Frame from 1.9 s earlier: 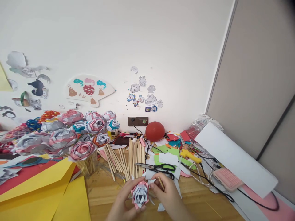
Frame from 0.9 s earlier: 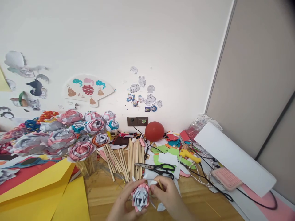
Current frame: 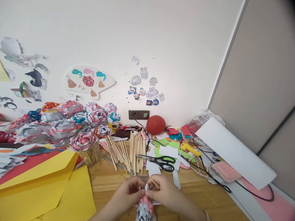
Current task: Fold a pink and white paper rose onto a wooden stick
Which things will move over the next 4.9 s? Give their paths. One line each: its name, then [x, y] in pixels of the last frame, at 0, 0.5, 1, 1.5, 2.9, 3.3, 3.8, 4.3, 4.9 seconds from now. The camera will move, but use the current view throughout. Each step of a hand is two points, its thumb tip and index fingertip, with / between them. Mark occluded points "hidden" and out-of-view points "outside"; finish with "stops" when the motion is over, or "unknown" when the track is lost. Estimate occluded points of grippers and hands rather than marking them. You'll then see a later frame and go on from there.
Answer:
pink and white paper rose: [145, 210] [146, 206] [147, 209] [147, 210] [143, 184] [140, 180] [140, 180] [141, 183] [141, 183]
wooden stick: [156, 185] [156, 183] [156, 185] [155, 187] [160, 177] [161, 176] [158, 182] [154, 185] [154, 187]
left hand: [150, 190]/[145, 191] [150, 194]/[143, 190] [149, 197]/[140, 195] [146, 193]/[140, 198] [139, 191]/[146, 170] [138, 188]/[141, 166] [140, 188]/[142, 167] [141, 188]/[143, 167] [142, 189]/[143, 165]
right hand: [149, 195]/[147, 193] [149, 196]/[147, 189] [149, 198]/[147, 193] [149, 194]/[145, 194] [151, 175]/[146, 175] [150, 176]/[145, 167] [150, 180]/[145, 166] [154, 188]/[143, 166] [152, 187]/[144, 169]

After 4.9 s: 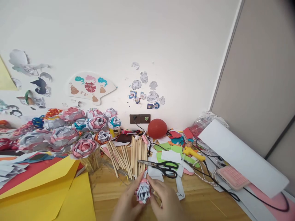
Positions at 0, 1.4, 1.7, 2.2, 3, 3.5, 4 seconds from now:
pink and white paper rose: [143, 191] [143, 194] [145, 195] [144, 184] [144, 185] [140, 182] [144, 186]
wooden stick: [157, 195] [159, 198] [158, 188] [164, 186] [164, 184] [165, 175] [176, 185]
left hand: [144, 197]/[145, 171] [143, 198]/[148, 176] [143, 200]/[147, 174] [146, 194]/[141, 172] [143, 197]/[147, 181] [146, 189]/[141, 176] [146, 193]/[147, 183]
right hand: [155, 196]/[146, 176] [155, 194]/[144, 181] [155, 189]/[147, 179] [154, 183]/[150, 182] [151, 183]/[151, 183] [166, 177]/[160, 165] [153, 177]/[151, 177]

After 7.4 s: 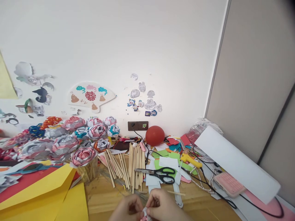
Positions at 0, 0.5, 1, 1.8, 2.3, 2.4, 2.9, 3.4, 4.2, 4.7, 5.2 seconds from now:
pink and white paper rose: [146, 216] outside [149, 194] [143, 204] [140, 198] [140, 198] [142, 206] [140, 200] [146, 209] outside outside
right hand: [148, 214]/[148, 210] [151, 214]/[146, 211] [152, 184]/[155, 188] [147, 193]/[149, 198] [150, 192]/[143, 184] [149, 196]/[144, 182] [150, 196]/[142, 191] [149, 200]/[143, 183] [147, 195]/[150, 194] [146, 204]/[148, 201] [149, 205]/[147, 203]

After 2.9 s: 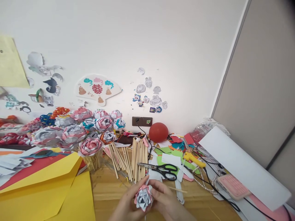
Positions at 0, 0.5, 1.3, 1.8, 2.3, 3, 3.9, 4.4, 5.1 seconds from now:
pink and white paper rose: [144, 198] [142, 193] [147, 202] [147, 214] [147, 215] outside [144, 191] [144, 195] [142, 195]
left hand: [148, 205]/[148, 177] [148, 202]/[148, 176] [150, 212]/[154, 184] [150, 198]/[150, 202] [149, 200]/[150, 189] [144, 208]/[145, 215] [144, 204]/[147, 176] [146, 201]/[146, 185] [146, 204]/[144, 183]
right hand: [153, 190]/[145, 184] [151, 193]/[146, 177] [149, 188]/[152, 187] [148, 196]/[150, 194] [150, 198]/[148, 196] [149, 211]/[149, 208] [150, 183]/[151, 185] [151, 190]/[147, 191] [150, 191]/[143, 186]

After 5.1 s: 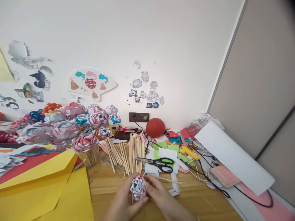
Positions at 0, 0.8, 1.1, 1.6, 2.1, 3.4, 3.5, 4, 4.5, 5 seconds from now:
pink and white paper rose: [138, 188] [135, 188] [135, 190] [136, 189] [136, 192] [136, 192] [136, 191] [137, 188] [143, 190] [149, 203]
wooden stick: [169, 180] [169, 180] [169, 180] [169, 180] [169, 180] [169, 180] [169, 180] [157, 172] [159, 173] [152, 180]
left hand: [143, 196]/[141, 176] [144, 191]/[142, 179] [143, 193]/[142, 180] [143, 192]/[141, 179] [143, 197]/[143, 181] [142, 195]/[143, 183] [140, 194]/[141, 180] [139, 191]/[141, 179] [145, 199]/[147, 182] [146, 191]/[148, 187]
right hand: [147, 184]/[140, 179] [144, 185]/[139, 186] [143, 189]/[137, 188] [143, 188]/[140, 189] [143, 193]/[140, 191] [143, 191]/[142, 188] [146, 185]/[147, 182] [161, 174]/[157, 177] [148, 176]/[149, 178] [145, 188]/[148, 186]

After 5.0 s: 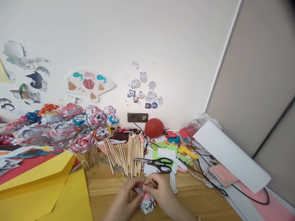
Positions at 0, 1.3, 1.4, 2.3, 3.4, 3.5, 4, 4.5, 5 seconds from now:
pink and white paper rose: [147, 203] [146, 211] [146, 210] [143, 191] [138, 191] [138, 190] [136, 193] stops
wooden stick: [150, 180] [147, 185] [148, 184] [156, 176] [156, 179] [156, 179] [154, 187] [153, 186] [152, 182]
left hand: [145, 191]/[147, 187] [141, 196]/[142, 203] [141, 198]/[142, 202] [142, 203]/[144, 174] [140, 194]/[142, 177] [141, 195]/[142, 178] [138, 207]/[147, 185] [142, 204]/[146, 186] [143, 199]/[144, 183]
right hand: [144, 188]/[147, 186] [147, 197]/[148, 198] [147, 197]/[148, 197] [146, 180]/[149, 181] [146, 180]/[146, 185] [147, 180]/[145, 183] [146, 190]/[150, 186] [146, 188]/[150, 187] [145, 184]/[148, 189]

